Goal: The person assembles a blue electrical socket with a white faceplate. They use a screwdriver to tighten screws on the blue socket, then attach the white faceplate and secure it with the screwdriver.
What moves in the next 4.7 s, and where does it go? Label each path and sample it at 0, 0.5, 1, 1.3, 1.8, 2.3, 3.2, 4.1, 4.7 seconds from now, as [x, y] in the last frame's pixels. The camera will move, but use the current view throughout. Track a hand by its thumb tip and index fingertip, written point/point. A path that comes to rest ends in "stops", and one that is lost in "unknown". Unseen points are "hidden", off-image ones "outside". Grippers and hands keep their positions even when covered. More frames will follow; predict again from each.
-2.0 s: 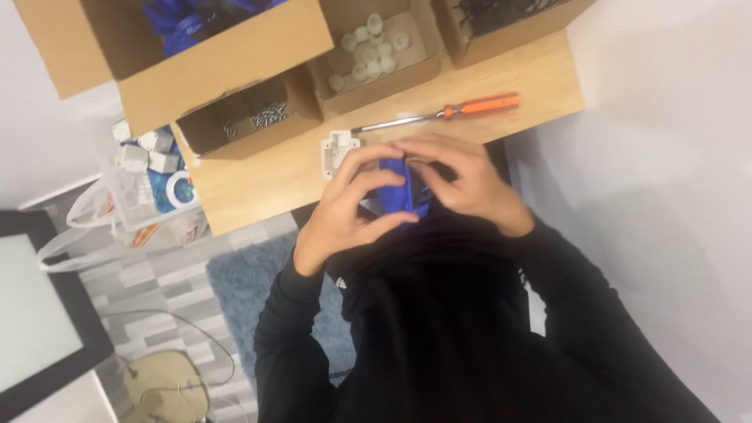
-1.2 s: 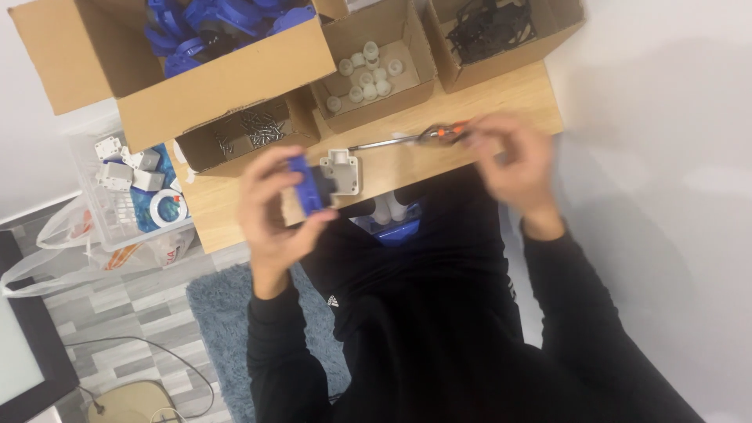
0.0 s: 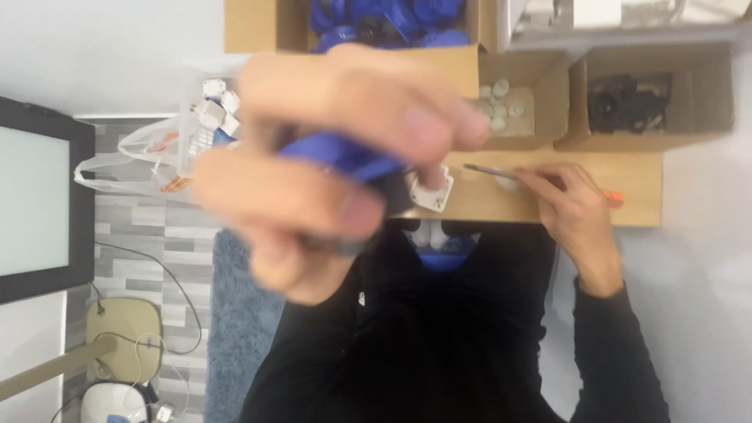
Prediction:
blue socket with hinged lid and black back: [347, 182] outside outside outside outside [432, 23] [418, 13] [378, 16] outside
orange-handled screwdriver: [545, 183] [548, 43] [517, 3] outside [518, 0] [537, 41] [540, 18] [495, 48] [492, 29]
left hand: [278, 219]/[346, 205] outside outside outside outside outside outside outside outside
right hand: [542, 179]/[518, 171] [593, 34]/[573, 33] outside outside outside [568, 38]/[556, 24] [576, 4]/[517, 7] [540, 17]/[477, 43] [531, 3]/[466, 21]

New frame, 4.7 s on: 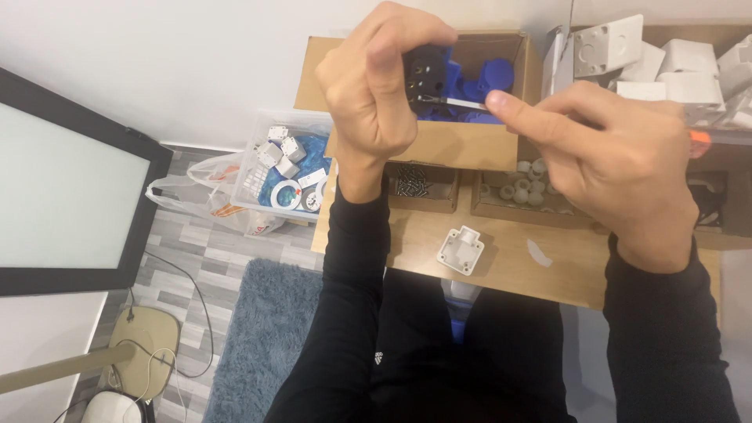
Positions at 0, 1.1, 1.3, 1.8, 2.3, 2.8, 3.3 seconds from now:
blue socket with hinged lid and black back: [429, 78] [494, 26] [514, 41] [558, 83] [548, 104] [545, 100] [552, 76]
orange-handled screwdriver: [517, 112] [656, 99] [671, 157] [627, 158] [688, 166] [608, 128] [619, 164]
left hand: [379, 44]/[447, 38] [500, 71]/outside [511, 77]/[555, 2] [527, 43]/[600, 30] [531, 43]/[598, 80] [523, 36]/[557, 104] [548, 71]/[588, 32]
right hand: [556, 93]/[495, 103] [628, 94]/[654, 59] [544, 146]/[619, 67] [529, 105]/[581, 69] [588, 176]/[591, 71] [623, 124]/[606, 53] [517, 137]/[583, 64]

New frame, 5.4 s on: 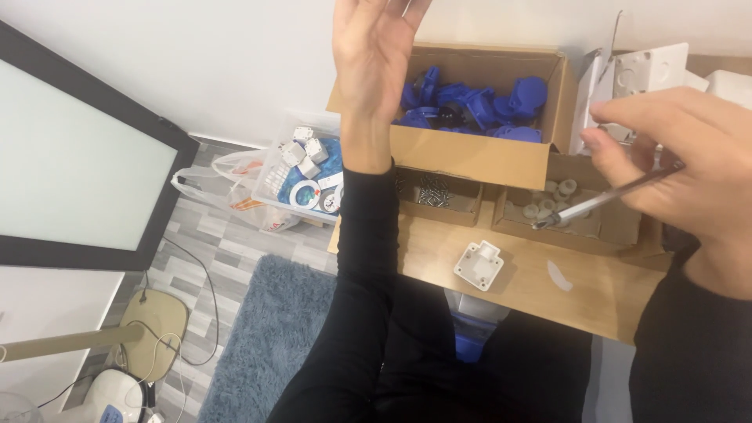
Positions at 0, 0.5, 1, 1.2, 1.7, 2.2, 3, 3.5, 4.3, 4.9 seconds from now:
blue socket with hinged lid and black back: hidden [372, 10] [373, 15] [398, 12] hidden hidden hidden hidden hidden hidden
orange-handled screwdriver: [640, 184] [611, 187] [558, 207] [522, 250] [509, 256] [526, 246] [671, 204] [682, 201] [681, 198] [707, 191]
white socket housing: [479, 266] [479, 266] [479, 266] [479, 266] [472, 277] [477, 248] [611, 139] [608, 118] [597, 114] [603, 90]
right hand: [590, 121]/[600, 115] [563, 134]/[573, 128] [513, 195]/[520, 184] [513, 260]/[481, 251] [465, 287]/[462, 259] [490, 282]/[469, 234] [570, 187]/[661, 102] [574, 176]/[702, 91] [599, 135]/[677, 101] [618, 132]/[723, 62]

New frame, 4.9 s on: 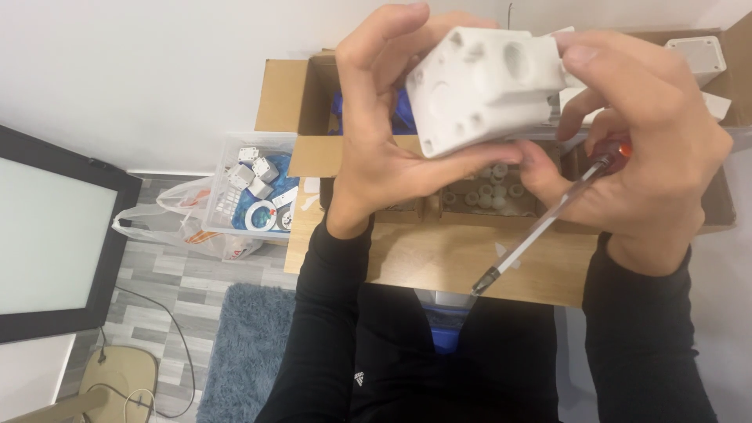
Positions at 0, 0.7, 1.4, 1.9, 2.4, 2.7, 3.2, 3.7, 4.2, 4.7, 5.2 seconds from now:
orange-handled screwdriver: [597, 168] [593, 165] [527, 296] [601, 269] [599, 262] stops
white socket housing: [484, 90] [484, 102] [483, 148] [453, 260] [461, 258] [462, 261] stops
small white paper scrap: [508, 256] [508, 256] [508, 256] [508, 256] [508, 256] [502, 273] [488, 277] [473, 276] stops
left hand: [522, 160]/[422, 14] [503, 123]/[467, 56] [506, 180]/[465, 95] [469, 291]/[455, 237] [477, 281]/[460, 239] [478, 284]/[462, 243] stops
right hand: [513, 124]/[581, 53] [532, 103]/[552, 67] [526, 303]/[505, 294] [587, 265]/[564, 251] [515, 273]/[522, 259] [495, 295]/[507, 289] [495, 277]/[495, 276] [481, 274]/[475, 271] stops

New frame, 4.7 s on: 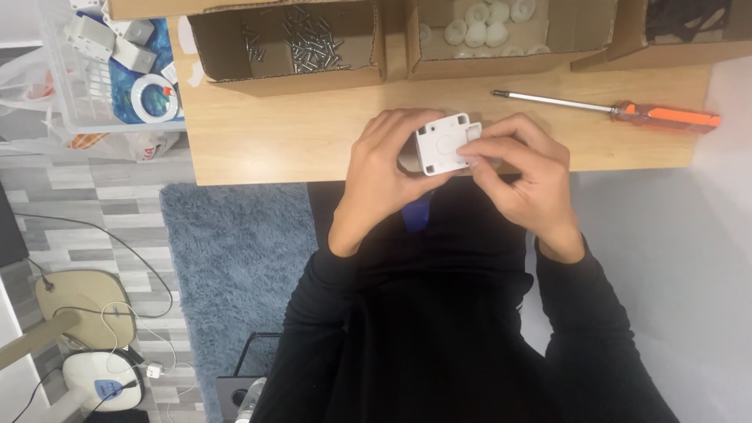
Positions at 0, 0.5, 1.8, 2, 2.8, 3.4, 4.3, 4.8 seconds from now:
white socket housing: [445, 145] [447, 145] [446, 150] [448, 151] [447, 151] [446, 152] [447, 149] outside
small white paper scrap: [462, 156] [461, 158] hidden hidden hidden hidden [483, 119] [498, 126]
left hand: [461, 168]/[445, 117] [460, 169]/[443, 118] [463, 167]/[433, 133] [465, 168]/[435, 131] [464, 167]/[435, 132] [466, 170]/[434, 131] [469, 182]/[449, 126] [621, 37]/outside
right hand: [468, 152]/[464, 147] [468, 155]/[464, 150] [445, 120]/[438, 119] [445, 121]/[437, 119] [447, 120]/[439, 120] [448, 123]/[436, 123] [497, 119]/[494, 113] [513, 127]/[506, 124]

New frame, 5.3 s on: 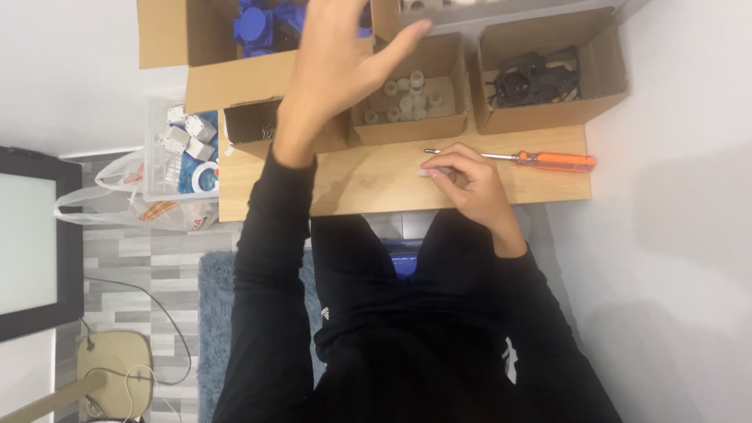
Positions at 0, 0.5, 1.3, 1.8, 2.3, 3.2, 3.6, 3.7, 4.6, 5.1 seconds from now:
assembled white and blue socket box: [175, 140] hidden hidden hidden hidden [327, 213] [407, 199] stops
left hand: [414, 26]/[387, 20] [177, 128]/[172, 124] unknown
right hand: [429, 172]/[425, 170] [416, 172]/[411, 169] [417, 153]/[417, 150] [448, 173]/[449, 162] [429, 167]/[430, 160] [398, 201]/[399, 178] [387, 217]/[392, 177] [387, 216]/[392, 178] [391, 208]/[401, 178] [386, 209]/[399, 177]

